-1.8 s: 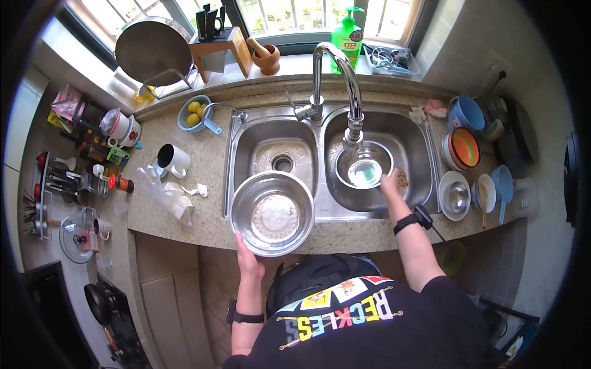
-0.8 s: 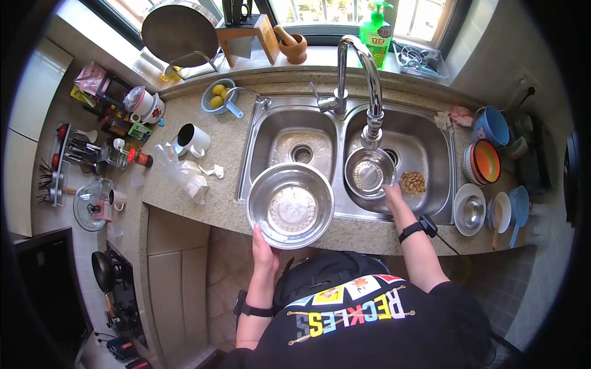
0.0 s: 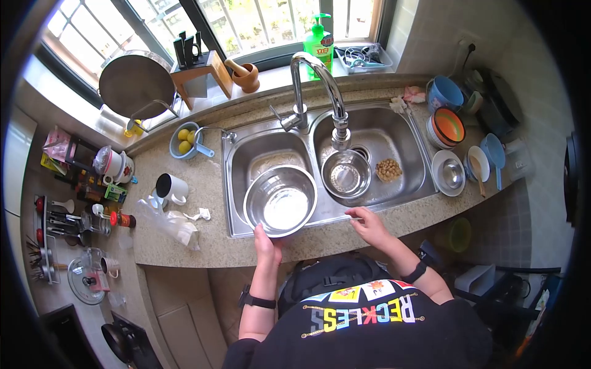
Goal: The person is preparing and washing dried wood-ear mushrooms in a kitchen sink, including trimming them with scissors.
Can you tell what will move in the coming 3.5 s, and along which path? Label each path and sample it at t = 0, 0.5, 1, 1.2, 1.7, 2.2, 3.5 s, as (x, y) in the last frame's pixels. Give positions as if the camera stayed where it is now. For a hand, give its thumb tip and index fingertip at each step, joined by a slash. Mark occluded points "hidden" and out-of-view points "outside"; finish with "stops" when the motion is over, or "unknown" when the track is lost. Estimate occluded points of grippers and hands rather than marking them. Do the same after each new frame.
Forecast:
stainless steel bowl: (280, 200) (246, 239) (239, 246) (239, 234) (284, 179) (363, 169) (354, 163)
left hand: (258, 223)/(270, 214) (227, 263)/(231, 254) (221, 269)/(224, 261) (220, 255)/(223, 247) (256, 190)/(265, 187) (338, 177)/(345, 175) (333, 171)/(340, 171)
right hand: (353, 220)/(349, 211) (263, 148)/(275, 121) (260, 135)/(274, 111) (250, 152)/(266, 129) (354, 238)/(356, 225) (405, 233)/(403, 224) (402, 264)/(403, 256)

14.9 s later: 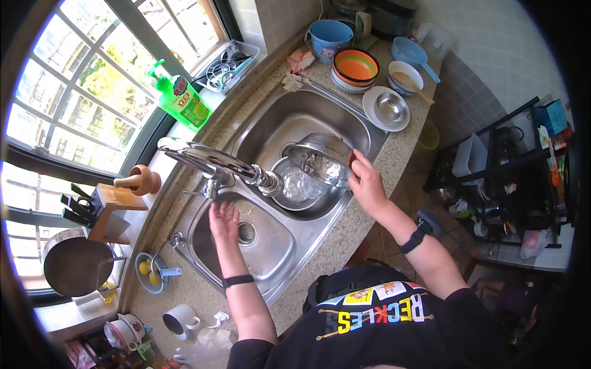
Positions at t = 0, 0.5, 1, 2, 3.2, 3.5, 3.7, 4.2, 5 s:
stainless steel bowl: (320, 160) (342, 155) (365, 225) (324, 229) (212, 297) (204, 300) stops
left hand: (211, 203)/(216, 199) (265, 236)/(267, 227) (336, 237)/(335, 224) (327, 256)/(319, 246) (224, 310)/(219, 304) (216, 312)/(213, 304) (214, 314)/(214, 306) (249, 303)/(244, 298) (318, 237)/(313, 232)
right hand: (354, 171)/(359, 172) (379, 169)/(382, 169) (391, 232)/(389, 231) (440, 290)/(437, 287) (395, 282)/(392, 281) (370, 283)/(367, 281) (362, 282)/(360, 280) (365, 230)/(360, 228) (328, 158)/(321, 127)

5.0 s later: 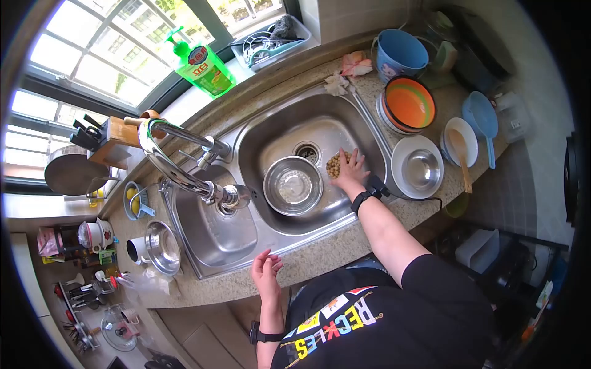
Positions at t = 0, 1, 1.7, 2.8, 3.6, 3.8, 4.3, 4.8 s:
cluster of brown-capped mushrooms: (338, 166) (338, 167) (342, 168) (273, 216) (301, 188) (299, 186) (289, 182) (289, 182)
clear plastic tray: (338, 169) (339, 171) (343, 172) (274, 219) (265, 213) (264, 218) (253, 226) (263, 235)
left hand: (268, 257)/(268, 249) (272, 237)/(275, 231) (275, 239)/(278, 233) (277, 221)/(257, 207) (253, 208)/(253, 200) (244, 213)/(254, 202) (228, 225)/(251, 210) (232, 236)/(265, 220)
right hand: (333, 181)/(343, 147) (337, 173)/(347, 152) (339, 170)/(354, 154) (281, 209)/(274, 198) (304, 181)/(304, 174) (298, 181)/(304, 170) (308, 198)/(313, 187) (285, 226)/(284, 214)

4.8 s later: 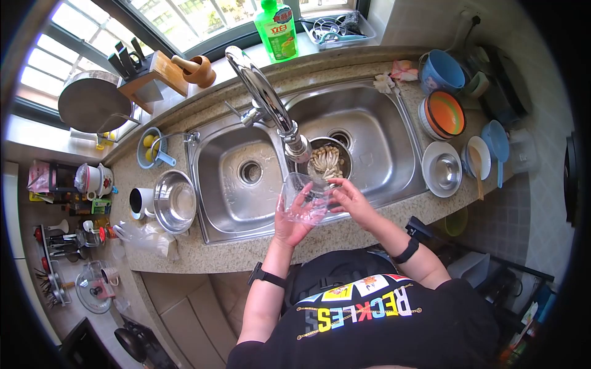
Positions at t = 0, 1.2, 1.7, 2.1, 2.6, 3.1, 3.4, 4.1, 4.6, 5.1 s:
clear plastic tray: (306, 198) (367, 193) (326, 189) (308, 170) (300, 170) (309, 163) (318, 163) (377, 148) (381, 180) (375, 167)
left hand: (278, 192)/(311, 183) (212, 120)/(220, 115) (226, 106)/(233, 103) (227, 113)/(232, 110) (227, 142)/(233, 136) (264, 210)/(266, 204) (257, 209)/(258, 203) (226, 155)/(229, 149) (234, 115)/(241, 112) (248, 124)/(250, 121)
right hand: (334, 191)/(330, 181) (385, 191)/(385, 182) (342, 181)/(341, 178) (323, 160)/(323, 161) (316, 171)/(312, 160) (324, 162)/(319, 151) (335, 164)/(331, 154) (373, 162)/(380, 141) (380, 182)/(392, 166) (380, 178)/(384, 159)

